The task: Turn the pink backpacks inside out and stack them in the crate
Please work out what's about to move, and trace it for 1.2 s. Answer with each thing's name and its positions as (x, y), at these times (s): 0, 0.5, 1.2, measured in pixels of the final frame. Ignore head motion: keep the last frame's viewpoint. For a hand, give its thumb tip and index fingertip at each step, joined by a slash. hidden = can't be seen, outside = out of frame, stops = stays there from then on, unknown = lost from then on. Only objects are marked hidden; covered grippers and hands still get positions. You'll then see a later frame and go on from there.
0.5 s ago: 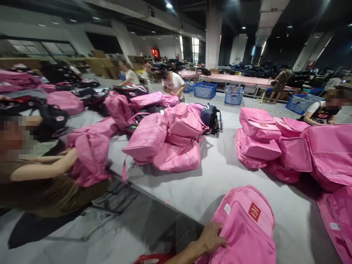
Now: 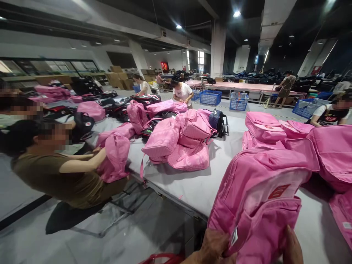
pink backpack with red logo patch: (257, 209) (239, 194) (235, 200)
right hand: (284, 220)/(278, 230) (246, 180)/(256, 171) (252, 197)/(249, 183)

